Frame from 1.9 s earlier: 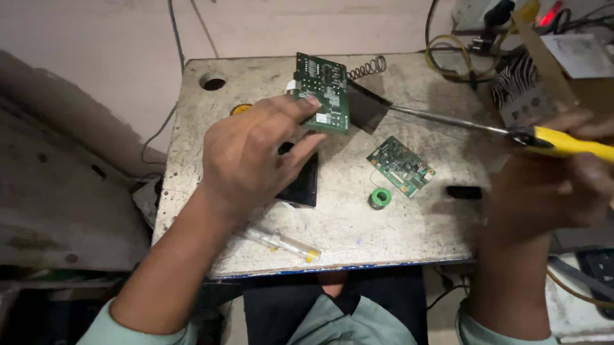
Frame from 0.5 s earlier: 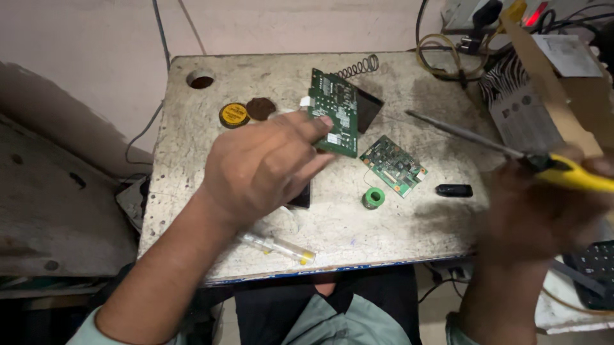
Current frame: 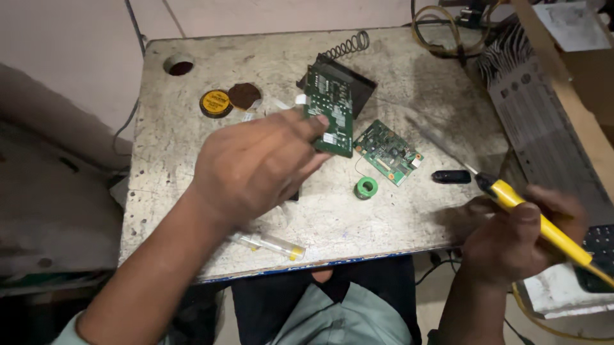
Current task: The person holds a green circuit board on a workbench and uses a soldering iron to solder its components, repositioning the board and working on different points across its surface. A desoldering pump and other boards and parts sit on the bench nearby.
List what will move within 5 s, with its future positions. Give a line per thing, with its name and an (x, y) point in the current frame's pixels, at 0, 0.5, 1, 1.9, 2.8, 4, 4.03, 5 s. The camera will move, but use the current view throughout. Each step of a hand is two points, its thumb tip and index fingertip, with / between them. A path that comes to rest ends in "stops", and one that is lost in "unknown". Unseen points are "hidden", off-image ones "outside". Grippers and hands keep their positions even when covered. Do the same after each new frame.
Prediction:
yellow-handled soldering iron: (486, 183) (488, 165) (478, 159) (473, 158) stops
left hand: (337, 155)/(315, 136) (337, 156)/(310, 137) (336, 156)/(315, 134) (336, 147)/(315, 134) (329, 145)/(315, 136) (328, 143)/(313, 136) stops
right hand: (534, 213)/(540, 203) (528, 186)/(517, 173) (522, 173)/(520, 161) (517, 171)/(521, 160) (517, 176)/(523, 166) (515, 175)/(521, 164) stops

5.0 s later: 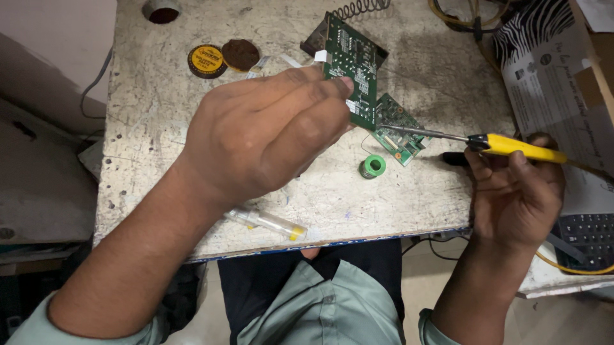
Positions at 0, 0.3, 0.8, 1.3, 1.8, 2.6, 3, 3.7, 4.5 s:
green circuit board with white ribbon cable: (350, 72) (350, 72) (351, 71) (352, 71) (351, 71) (366, 92) (369, 104) stops
yellow-handled soldering iron: (477, 142) (476, 142) (475, 143) (474, 142) (475, 143) (515, 187) (498, 194) (499, 190) (497, 197)
left hand: (344, 114)/(339, 101) (348, 110)/(339, 101) (343, 109)/(335, 104) (341, 106)/(331, 108) (337, 105)/(331, 107) (354, 136)/(340, 149) (361, 157)/(354, 159) (370, 164)/(386, 154) (370, 161)/(387, 151)
right hand: (520, 159)/(527, 149) (520, 158)/(523, 150) (520, 159)/(524, 147) (516, 157)/(521, 147) (518, 158)/(522, 148) (555, 208)/(566, 190) (540, 210)/(558, 196) (537, 207)/(560, 191) (536, 219)/(569, 196)

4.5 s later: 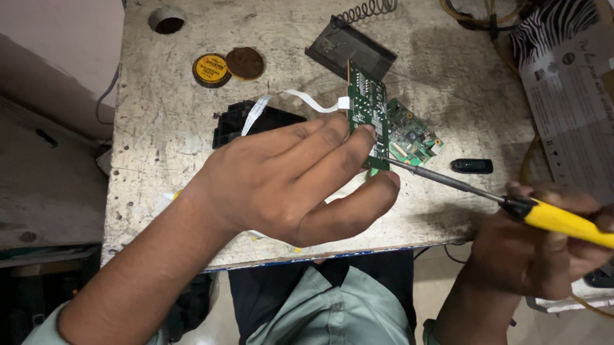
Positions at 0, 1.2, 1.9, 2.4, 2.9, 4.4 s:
yellow-handled soldering iron: (514, 206) (523, 245) (520, 246) (526, 238) (524, 211) (551, 244)
left hand: (373, 176)/(390, 167) (369, 167)/(381, 162) (366, 169)/(387, 163) (375, 176)/(376, 172) (358, 175)/(370, 188) (366, 163)/(369, 168)
right hand: (557, 231)/(594, 206) (554, 259)/(559, 248) (565, 278)/(568, 256) (569, 272)/(578, 248) (578, 239)/(571, 224) (596, 285)/(584, 256)

